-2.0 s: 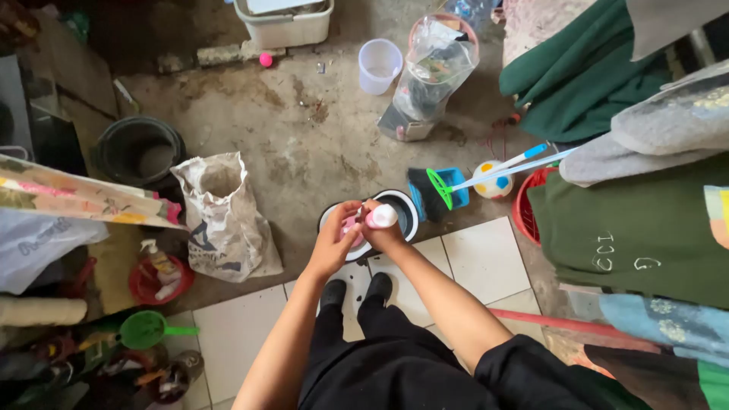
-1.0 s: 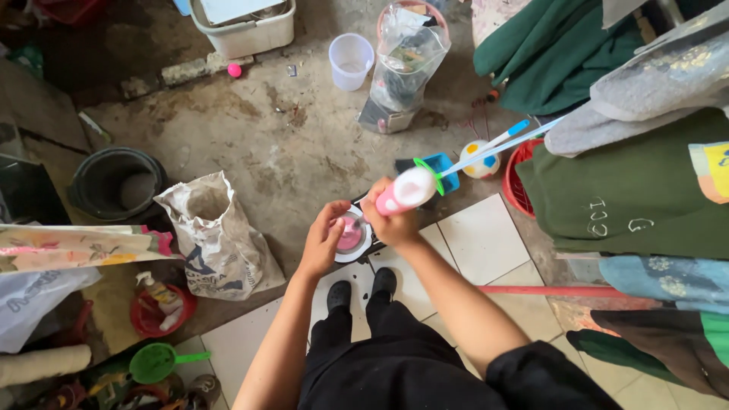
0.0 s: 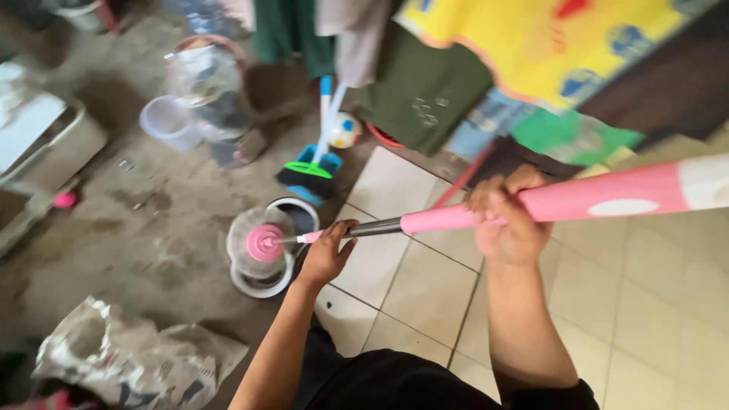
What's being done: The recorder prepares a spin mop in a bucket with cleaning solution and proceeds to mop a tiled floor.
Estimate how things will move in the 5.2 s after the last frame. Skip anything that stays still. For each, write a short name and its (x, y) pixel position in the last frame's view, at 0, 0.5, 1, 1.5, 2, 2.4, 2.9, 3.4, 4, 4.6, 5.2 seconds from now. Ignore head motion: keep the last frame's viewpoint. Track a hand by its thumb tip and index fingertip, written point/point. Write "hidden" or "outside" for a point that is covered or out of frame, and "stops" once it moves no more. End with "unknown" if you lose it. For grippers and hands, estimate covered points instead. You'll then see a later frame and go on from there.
pink-handled spin mop: (399, 225) (628, 351) outside outside outside outside outside outside outside outside outside
left hand: (356, 242)/(355, 224) (540, 325)/(551, 314) (689, 382)/(704, 376) outside outside outside outside outside outside outside outside
right hand: (499, 196)/(510, 198) outside outside outside outside outside outside outside outside outside outside

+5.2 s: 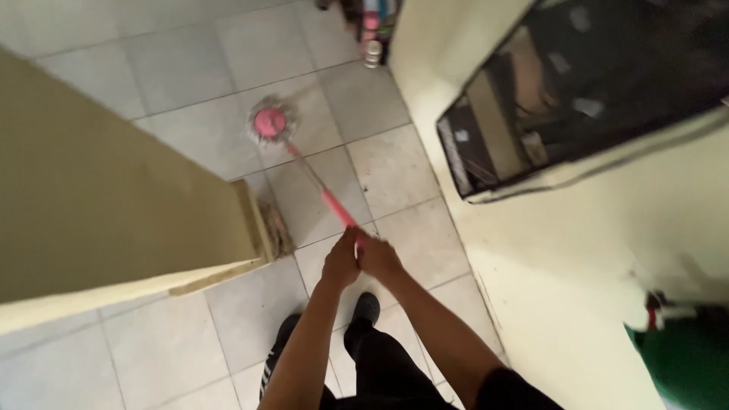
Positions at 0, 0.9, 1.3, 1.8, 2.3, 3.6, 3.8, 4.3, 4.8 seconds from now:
pink-handled spin mop: (323, 192) (335, 295) (381, 375) (406, 409) (331, 232) (438, 354) (447, 372) (402, 237) (349, 102)
left hand: (358, 253)/(353, 226) (349, 380)/(346, 359) outside/(381, 399) outside/(426, 402) (348, 313)/(343, 293) (392, 352)/(393, 337) (400, 361)/(401, 346) (373, 292)/(374, 281) (343, 220)/(342, 211)
right hand: (359, 248)/(354, 231) (374, 358)/(375, 330) outside/(427, 409) outside (365, 284)/(366, 266) outside/(481, 393) outside (438, 290)/(437, 270) (376, 146)/(378, 132)

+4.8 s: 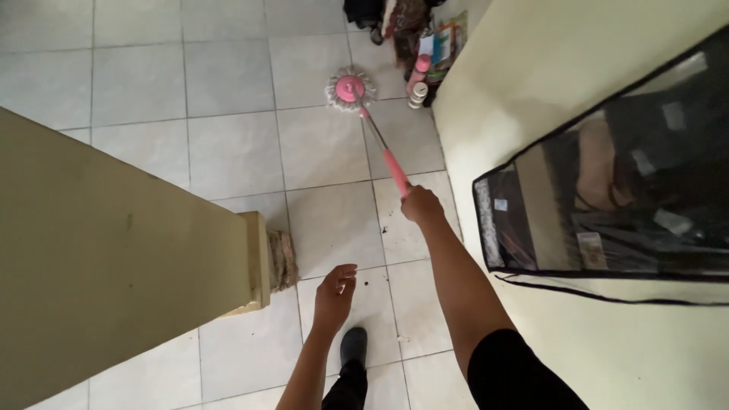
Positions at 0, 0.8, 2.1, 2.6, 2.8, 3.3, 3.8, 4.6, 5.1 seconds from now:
pink-handled spin mop: (384, 149) (453, 369) (448, 215) (472, 283) (508, 383) outside (510, 335) (477, 254) outside
left hand: (352, 278)/(354, 268) outside/(398, 393) (394, 340)/(395, 328) (405, 376)/(409, 362) outside outside (434, 401)/(435, 387) (396, 386)/(397, 371) outside
right hand: (403, 200)/(408, 185) outside (467, 266)/(475, 259) (491, 346)/(495, 333) outside outside outside/(533, 382) (503, 316)/(501, 297) outside

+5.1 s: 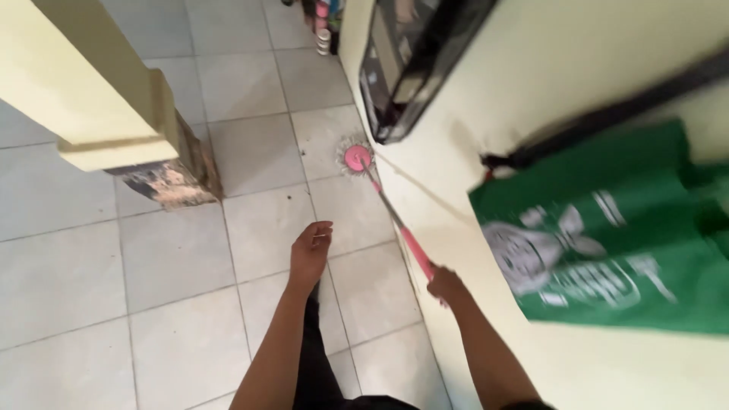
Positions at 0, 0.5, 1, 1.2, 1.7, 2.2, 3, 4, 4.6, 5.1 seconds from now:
pink-handled spin mop: (402, 228) (448, 359) (412, 249) (391, 213) (384, 236) (382, 396) (304, 227) outside (265, 344) (220, 211)
left hand: (326, 237)/(329, 225) (383, 311)/(385, 301) (343, 277)/(346, 271) (321, 261)/(324, 253) (310, 264)/(313, 255) (300, 358)/(303, 344) (215, 313)/(221, 302) (195, 405)/(201, 388) (158, 394)/(164, 381) (123, 339)/(132, 328)
right hand: (436, 284)/(431, 260) outside (441, 316)/(441, 287) (417, 269)/(413, 242) (405, 299)/(409, 266) outside (335, 283)/(335, 254) outside outside/(300, 377) (234, 269)/(246, 244)

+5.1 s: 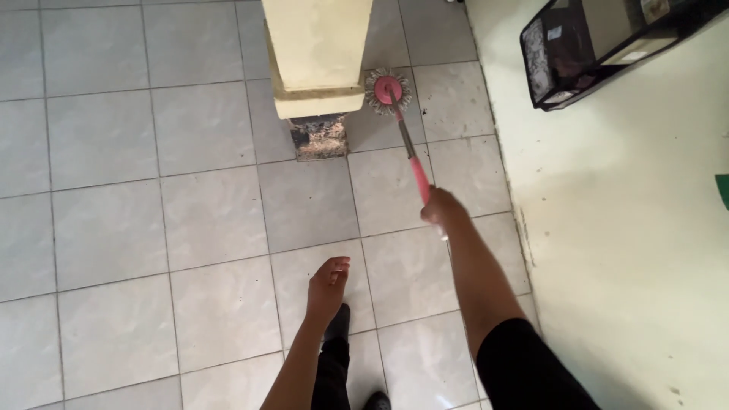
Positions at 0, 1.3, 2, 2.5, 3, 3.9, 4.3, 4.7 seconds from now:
pink-handled spin mop: (412, 157) (422, 344) (401, 151) (424, 319) (390, 393) (466, 225) (355, 333) outside
left hand: (344, 270)/(347, 261) (364, 332)/(368, 320) (342, 218)/(347, 213) (380, 294)/(387, 288) (369, 327)/(378, 319) (360, 212)/(366, 211) (357, 253)/(363, 251) (325, 299)/(334, 297)
right hand: (428, 216)/(431, 193) outside/(452, 382) (408, 199)/(417, 183) (424, 398)/(435, 374) outside (444, 258)/(455, 255) (304, 389)/(330, 380) outside

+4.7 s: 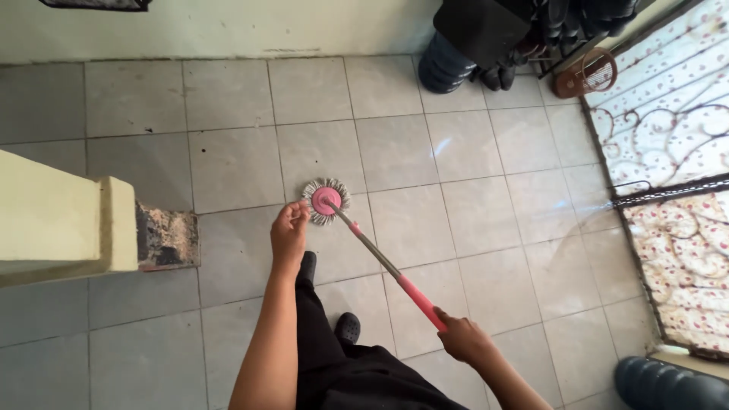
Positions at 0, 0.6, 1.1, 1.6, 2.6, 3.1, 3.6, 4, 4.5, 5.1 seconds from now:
pink-handled spin mop: (399, 277) (321, 137) (309, 112) (404, 254) (365, 108) (372, 98) (447, 232) (453, 245) (427, 133) (425, 91)
left hand: (306, 209)/(306, 204) (259, 182)/(262, 180) (242, 177)/(245, 172) (327, 211)/(328, 207) (309, 139)/(310, 139) (321, 131)/(321, 131) (374, 181)/(375, 175) (395, 186)/(396, 181) (385, 133)/(385, 133) (373, 120)/(371, 122)
right hand: (441, 334)/(437, 306) (347, 171)/(347, 158) (331, 148)/(332, 134) (437, 304)/(437, 283) (386, 141)/(387, 131) (392, 130)/(392, 121) (479, 282)/(477, 262) (480, 298)/(479, 276) (446, 171)/(446, 158) (442, 121)/(443, 110)

